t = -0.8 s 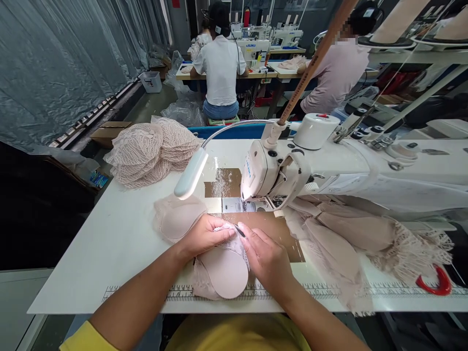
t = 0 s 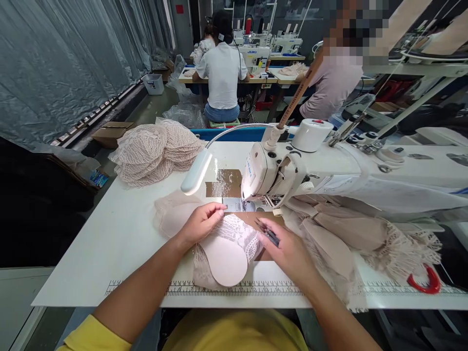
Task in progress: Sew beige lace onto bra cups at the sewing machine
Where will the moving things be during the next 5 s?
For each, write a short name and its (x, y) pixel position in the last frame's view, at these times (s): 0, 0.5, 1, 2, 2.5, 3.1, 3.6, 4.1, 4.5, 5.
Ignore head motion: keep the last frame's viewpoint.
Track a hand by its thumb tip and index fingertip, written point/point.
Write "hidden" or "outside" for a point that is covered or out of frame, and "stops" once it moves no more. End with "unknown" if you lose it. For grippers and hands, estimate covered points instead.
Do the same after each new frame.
beige lace bra piece with padded cups: (225, 253) (227, 252) (231, 252) (232, 230) (228, 221) (222, 198) (221, 197) (218, 190) (218, 188) (239, 230)
black thread snips: (268, 233) (299, 236) stops
left hand: (226, 212)/(227, 211) (214, 223)/(213, 225) (226, 219)/(228, 224) (235, 225)/(243, 215) (233, 215)/(243, 212) (240, 219)/(251, 216) (238, 220)/(249, 217) (236, 213)/(242, 213) (237, 215)/(236, 208) (241, 226)/(242, 221)
right hand: (263, 233)/(259, 221) (266, 252)/(258, 242) (260, 239)/(254, 241) (262, 231)/(249, 228) (260, 225)/(248, 221) (259, 225)/(249, 222) (259, 224)/(248, 217) stops

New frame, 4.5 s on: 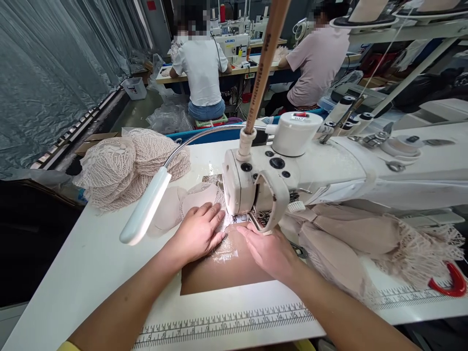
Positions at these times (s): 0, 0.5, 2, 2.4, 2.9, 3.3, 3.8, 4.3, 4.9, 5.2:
beige lace bra piece with padded cups: (201, 202) (228, 249) (209, 216) (206, 213) (206, 230) (212, 277) (217, 293) (219, 303) (221, 306) (226, 296)
black thread snips: (298, 252) (298, 252) (298, 252) (298, 252) (274, 242) (258, 235) (241, 250) (240, 264) (238, 266) (244, 260)
left hand: (225, 232)/(224, 221) (230, 246)/(231, 238) (223, 234)/(231, 224) (220, 227)/(227, 220) (218, 260)/(222, 234) (204, 264)/(206, 229) (218, 260)/(215, 257) (225, 268)/(233, 258) (230, 272)/(235, 265) (203, 260)/(207, 254)
right hand: (251, 233)/(239, 227) (249, 236)/(237, 231) (249, 239)/(237, 232) (250, 237)/(238, 230) (280, 240)/(264, 234) (264, 236)/(261, 236) (248, 248)/(237, 244) (238, 264)/(232, 257) (230, 268)/(226, 248) (234, 258)/(231, 262)

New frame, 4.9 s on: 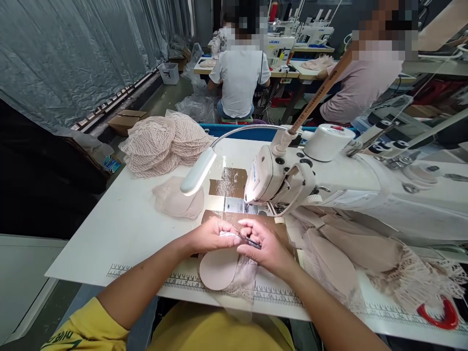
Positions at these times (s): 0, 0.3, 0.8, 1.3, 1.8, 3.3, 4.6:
beige lace bra piece with padded cups: (227, 269) (231, 264) (233, 265) (234, 266) (237, 261) (231, 278) (236, 246)
black thread snips: (249, 241) (255, 239) (252, 237) (255, 235) (260, 234) (247, 238) (252, 234)
left hand: (240, 244)/(243, 244) (217, 232)/(220, 229) (234, 232)/(230, 240) (238, 239)/(232, 248) (236, 245)/(236, 245) (243, 246)/(243, 250) (238, 217)/(244, 219)
right hand: (239, 244)/(238, 229) (243, 238)/(239, 241) (242, 237)/(235, 237) (242, 239)/(251, 246) (248, 234)/(250, 244) (245, 240)/(242, 239) (257, 232)/(246, 220)

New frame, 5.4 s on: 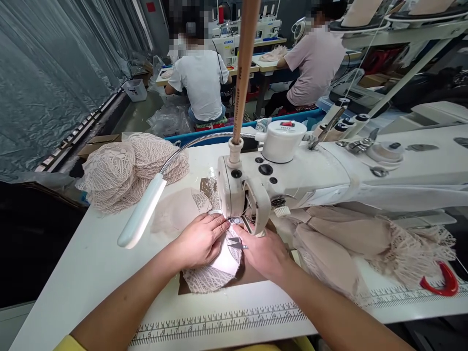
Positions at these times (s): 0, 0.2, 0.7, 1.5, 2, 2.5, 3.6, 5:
beige lace bra piece with padded cups: (218, 261) (216, 259) (213, 258) (210, 250) (208, 247) (216, 286) (207, 301) (209, 306)
black thread snips: (238, 244) (239, 248) (238, 247) (236, 250) (240, 244) (238, 280) (221, 246) (215, 250)
left hand: (222, 239)/(226, 235) (221, 239)/(227, 238) (226, 242)/(228, 237) (220, 234)/(226, 231) (219, 235)/(224, 219) (192, 236)/(196, 223) (181, 265)/(182, 258) (206, 256)/(206, 260)
right hand: (248, 239)/(234, 227) (250, 242)/(234, 231) (247, 241)/(233, 231) (242, 243)/(232, 237) (248, 242)/(231, 230) (249, 275)/(240, 282) (208, 253)/(218, 260) (209, 256)/(207, 248)

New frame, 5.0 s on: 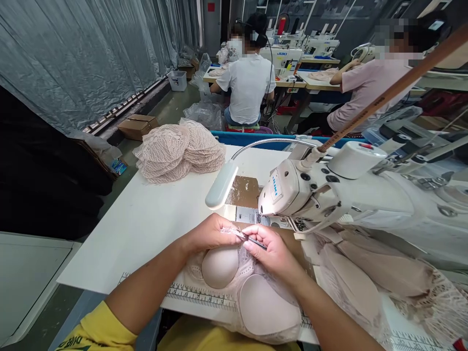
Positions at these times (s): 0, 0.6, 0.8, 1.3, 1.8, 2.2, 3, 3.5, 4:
beige lace bra piece with padded cups: (240, 283) (240, 285) (240, 286) (247, 284) (246, 280) (246, 278) (247, 279) (239, 265) (168, 234)
black thread snips: (250, 239) (243, 238) (244, 232) (258, 237) (258, 234) (260, 227) (262, 235) hidden hidden
left hand: (244, 241)/(240, 245) (246, 247)/(228, 248) (246, 247)/(240, 249) (217, 236)/(223, 228) (233, 233)/(232, 234) (236, 234)/(236, 241) (240, 239)/(239, 235) (233, 244)/(233, 243) (140, 212)/(147, 212)
right hand: (244, 242)/(241, 236) (243, 242)/(242, 240) (242, 239)/(240, 232) (250, 240)/(252, 245) (252, 238)/(253, 245) (250, 231)/(252, 242) (256, 235)/(255, 241) unknown

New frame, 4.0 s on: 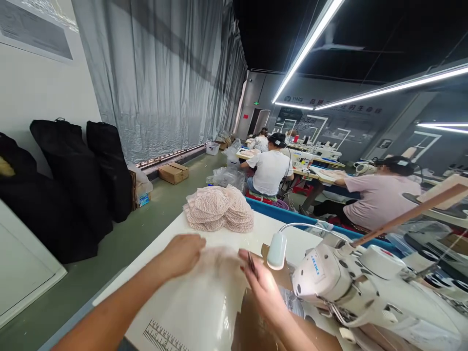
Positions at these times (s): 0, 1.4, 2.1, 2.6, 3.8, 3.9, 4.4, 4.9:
left hand: (194, 251)/(199, 254) (255, 334)/(257, 308) outside outside/(401, 332) outside outside outside outside

